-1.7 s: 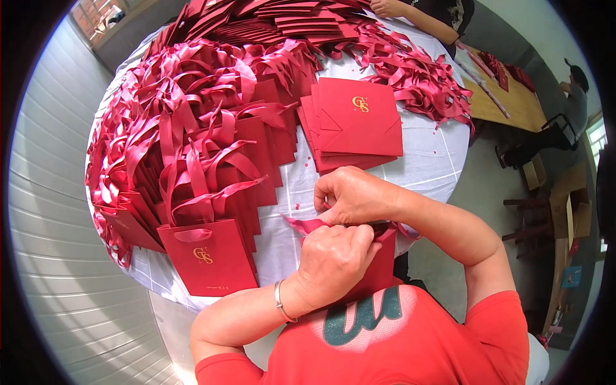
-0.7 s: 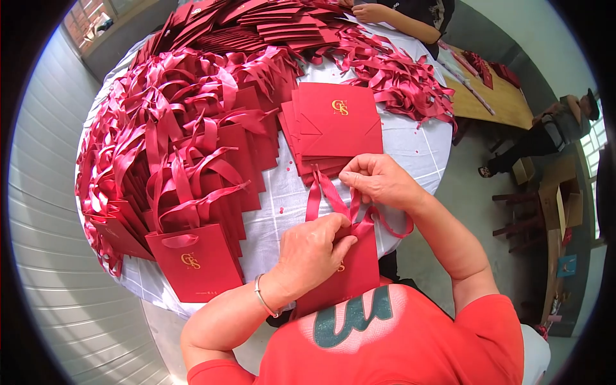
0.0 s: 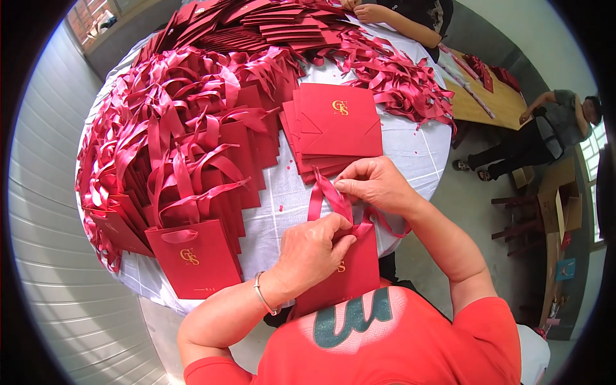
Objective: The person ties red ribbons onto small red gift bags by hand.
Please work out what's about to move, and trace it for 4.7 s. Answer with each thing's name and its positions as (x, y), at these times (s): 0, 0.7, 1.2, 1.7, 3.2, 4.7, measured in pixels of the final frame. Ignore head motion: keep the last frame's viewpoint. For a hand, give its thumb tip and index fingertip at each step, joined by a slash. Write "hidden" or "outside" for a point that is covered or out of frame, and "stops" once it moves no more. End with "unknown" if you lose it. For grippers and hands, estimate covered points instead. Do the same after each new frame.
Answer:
red gift bag with gold logo: (344, 269) (343, 270) (343, 270) (341, 271) (341, 266) (348, 246)
red satin ribbon: (343, 202) (337, 201) (337, 200) (368, 220) (395, 235) (348, 200)
left hand: (351, 238)/(343, 228) (352, 238)/(343, 229) (352, 237)/(345, 228) (351, 237)/(342, 229) (343, 224)/(339, 219) (304, 215)/(317, 213)
right hand: (336, 185)/(334, 186) (322, 176)/(323, 170) (322, 173)/(324, 167) (364, 167)/(363, 169) (433, 247)/(439, 231) (357, 208)/(358, 201)

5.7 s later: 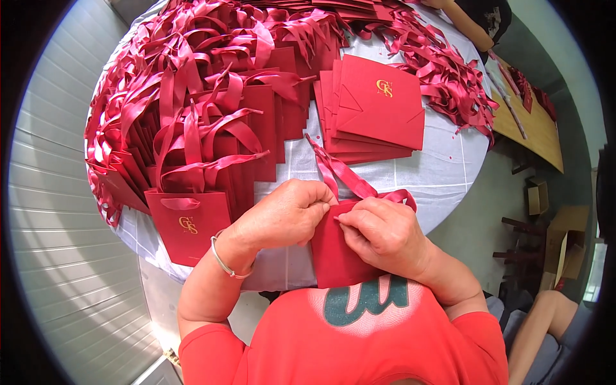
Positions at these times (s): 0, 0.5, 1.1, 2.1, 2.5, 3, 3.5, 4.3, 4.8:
red gift bag with gold logo: (344, 252) (334, 252) (356, 253) (365, 253) (365, 248) (365, 247) (358, 244) (351, 259) (353, 260)
red satin ribbon: (393, 197) (390, 198) (342, 204) (382, 242) (363, 225) (356, 216) (350, 210) (346, 229) (351, 235)
left hand: (324, 206)/(329, 216) (325, 202)/(333, 210) (323, 216)/(333, 222) (326, 238)/(331, 218) (335, 238)/(338, 226) (336, 233)/(332, 211) (326, 226)/(327, 208) (347, 207)/(331, 206) (334, 178)/(325, 161)
right hand: (348, 224)/(348, 219) (343, 224)/(346, 223) (337, 223)/(344, 213) (332, 220)/(321, 206) (334, 150)/(333, 141) (349, 113)/(359, 110) (384, 167)/(390, 164) (366, 225)/(361, 218) (372, 232)/(367, 225)

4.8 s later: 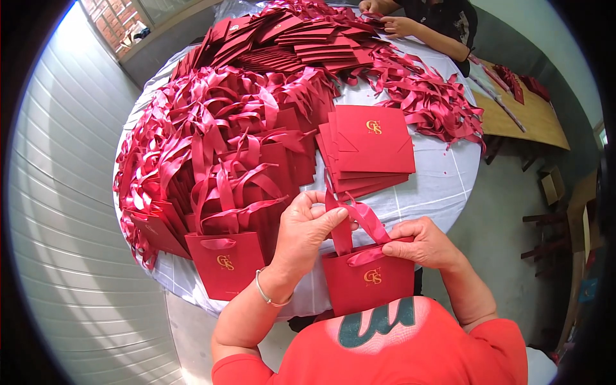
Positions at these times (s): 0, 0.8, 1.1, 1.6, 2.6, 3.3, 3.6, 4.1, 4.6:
red gift bag with gold logo: (371, 278) (372, 277) (372, 279) (367, 282) (369, 272) (385, 272) (377, 258) (240, 246) (211, 281)
red satin ribbon: (365, 256) (371, 255) (371, 258) (366, 262) (371, 245) (391, 252) (386, 230) (235, 202) (203, 254)
left hand: (342, 210)/(333, 198) (334, 207)/(322, 188) (356, 229)/(334, 211) (356, 231)/(365, 232) (360, 243)/(357, 213) (368, 261)/(379, 237) (362, 243)/(368, 216) (140, 305)/(134, 296) (180, 256)/(159, 250)
right hand: (383, 251)/(379, 247) (388, 250)/(385, 242) (390, 249)/(387, 241) (386, 252)/(383, 245) (386, 235)/(385, 229) (413, 210)/(395, 216) (406, 237)/(395, 224) (257, 220)/(246, 188) (168, 240)/(165, 207)

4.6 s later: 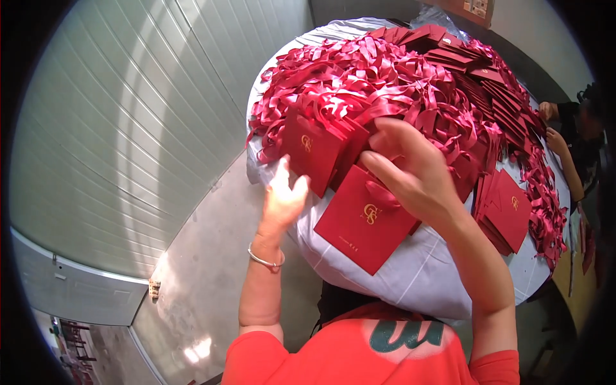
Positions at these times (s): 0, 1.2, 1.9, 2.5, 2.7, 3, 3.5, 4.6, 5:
red gift bag with gold logo: (367, 219) (373, 193) (378, 199) stops
red satin ribbon: (381, 193) (384, 168) (389, 178) stops
red gift bag with gold logo: (508, 210) (508, 210) (506, 209) (462, 269) (461, 276) (463, 278) (473, 272) (467, 277) (467, 278)
red satin ribbon: hidden hidden hidden hidden hidden (527, 203) (550, 233) (524, 271) (524, 272)
left hand: (307, 176)/(285, 156) (371, 215)/(343, 167) (402, 229)/(401, 200) (460, 253)/(469, 238) (452, 260)/(462, 246) (455, 263)/(462, 248) (466, 248)/(474, 242) (463, 263)/(467, 261) (462, 261)/(467, 262)
right hand: (364, 158)/(374, 132) (397, 208)/(403, 217) (491, 239)/(518, 203) (436, 312)/(449, 279) (478, 277)/(492, 259) (524, 210)/(526, 203) (540, 254)/(544, 251) (480, 262)/(483, 257) (481, 263)/(484, 259)

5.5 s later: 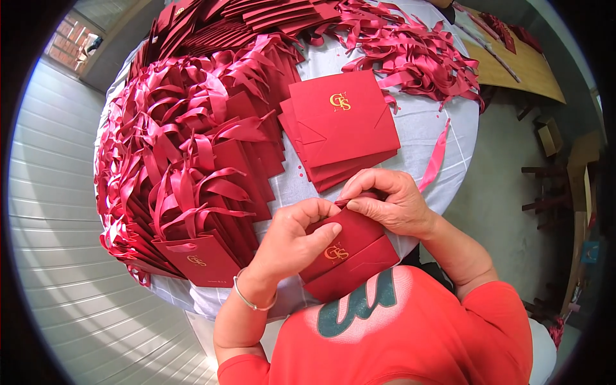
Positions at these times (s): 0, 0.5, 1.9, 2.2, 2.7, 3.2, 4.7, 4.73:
red gift bag with gold logo: (346, 254) (347, 255) (342, 255) (346, 255) (361, 256) (355, 255) (350, 250) (349, 249)
red satin ribbon: (432, 168) (432, 168) (425, 170) (427, 166) (389, 207) (378, 203) (373, 218) (374, 217)
left hand: (336, 224)/(338, 215) (334, 231)/(343, 219) (334, 221)/(339, 208) (340, 221)/(334, 209) (345, 234)/(330, 227) (341, 231)/(329, 223) (350, 214)/(345, 198) (351, 213)/(346, 198)
right hand: (349, 205)/(347, 198) (345, 206)/(343, 201) (347, 218)/(350, 212) (345, 198)/(341, 193) (338, 220)/(317, 221) (312, 156)/(304, 144) (316, 150)/(333, 149) (317, 149)/(335, 148)

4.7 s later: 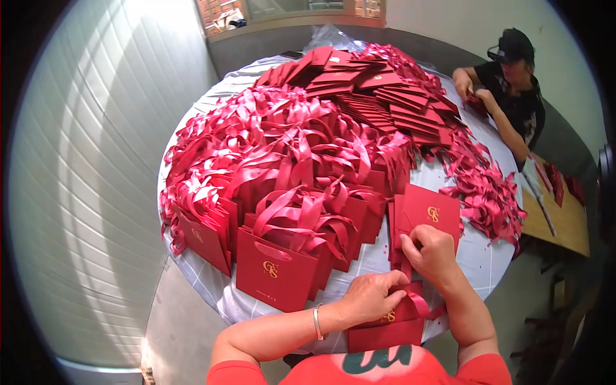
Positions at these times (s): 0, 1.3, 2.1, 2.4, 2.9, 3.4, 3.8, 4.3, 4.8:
red satin ribbon: (419, 302) (417, 291) (434, 283) (429, 284) (413, 291) (418, 298) (423, 300) (430, 301) (419, 265)
left hand: (403, 294)/(403, 281) (403, 286)/(400, 278) (393, 288)/(395, 281) (389, 284)/(402, 278) (382, 282)/(398, 267) (383, 284)/(392, 278) (376, 289)/(383, 283) stops
right hand: (403, 238)/(415, 243) (423, 300)/(427, 292) (494, 295)/(489, 258) (481, 276)/(468, 279) (412, 280)/(407, 271) (414, 283)/(411, 277) (418, 285)/(415, 279) (426, 282)/(424, 278) (410, 290)/(404, 285)

